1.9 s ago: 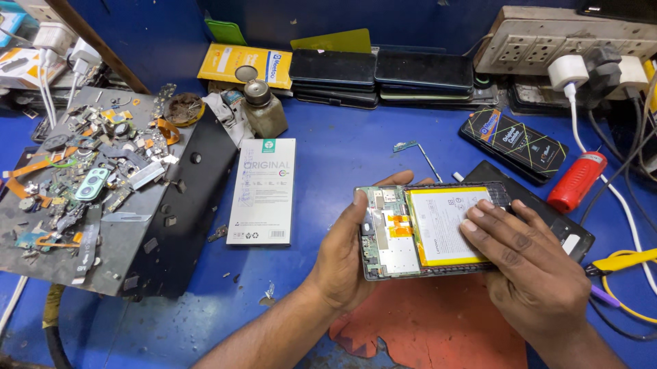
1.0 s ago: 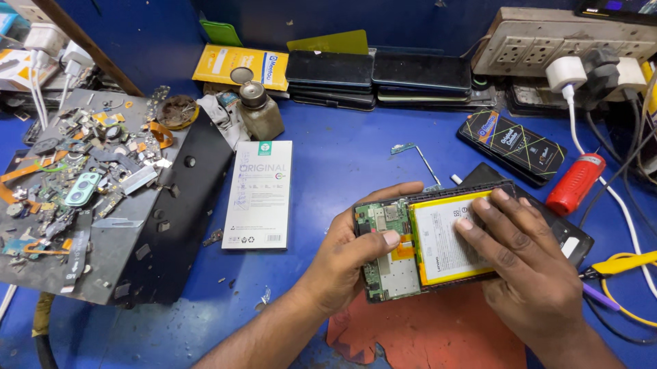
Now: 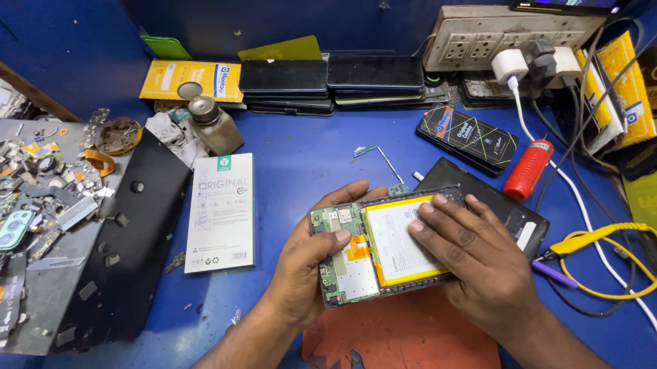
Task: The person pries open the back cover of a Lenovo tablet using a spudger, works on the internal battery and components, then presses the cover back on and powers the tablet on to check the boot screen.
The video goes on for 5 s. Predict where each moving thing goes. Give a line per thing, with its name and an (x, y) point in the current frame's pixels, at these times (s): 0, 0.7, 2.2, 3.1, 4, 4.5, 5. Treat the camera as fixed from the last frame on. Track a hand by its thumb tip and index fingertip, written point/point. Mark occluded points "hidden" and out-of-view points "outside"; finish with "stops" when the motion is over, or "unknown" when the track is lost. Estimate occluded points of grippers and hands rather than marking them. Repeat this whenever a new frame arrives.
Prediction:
black Lenovo tablet: (392, 246) (379, 244) (378, 243) (377, 290) (381, 299) stops
left hand: (342, 231)/(366, 188) (342, 218)/(347, 196) (322, 200)/(350, 191) (318, 215)/(336, 226) (333, 224)/(346, 231) stops
right hand: (445, 259)/(416, 223) (411, 280)/(396, 260) (427, 263)/(403, 235) (410, 267)/(404, 258) (427, 286)/(429, 284) stops

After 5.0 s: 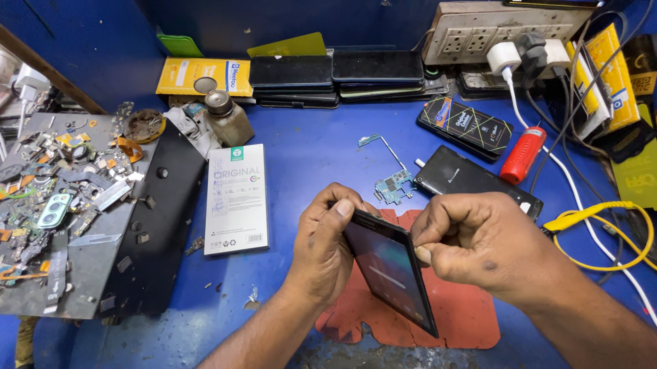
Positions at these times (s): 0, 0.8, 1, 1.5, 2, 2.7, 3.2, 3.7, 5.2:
black Lenovo tablet: (390, 269) (389, 269) (389, 271) (391, 284) (392, 288) (394, 289) (393, 291) stops
left hand: (345, 202)/(356, 210) (344, 202)/(355, 207) (352, 205)/(361, 201) (390, 272)/(382, 239) (389, 277)/(381, 250) (389, 279)/(386, 251) (389, 282)/(385, 252) (391, 286)/(388, 256) (393, 290)/(390, 259)
right hand: (429, 258)/(430, 255) (426, 258)/(427, 254) (423, 266)/(418, 248) (420, 272)/(407, 260) (419, 276)/(417, 276) (421, 279)/(420, 279) (421, 282)/(420, 281) (426, 284)/(426, 286) (426, 287)/(428, 288)

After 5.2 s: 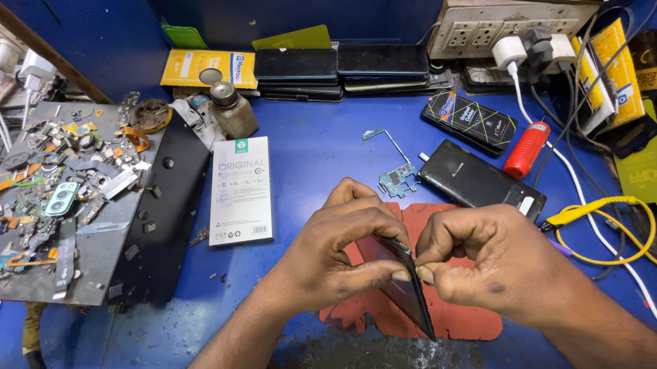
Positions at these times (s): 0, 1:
black Lenovo tablet: (404, 284) (432, 271)
left hand: (402, 279)/(399, 248) (396, 251)/(386, 232)
right hand: (433, 277)/(436, 278) (459, 304)/(465, 281)

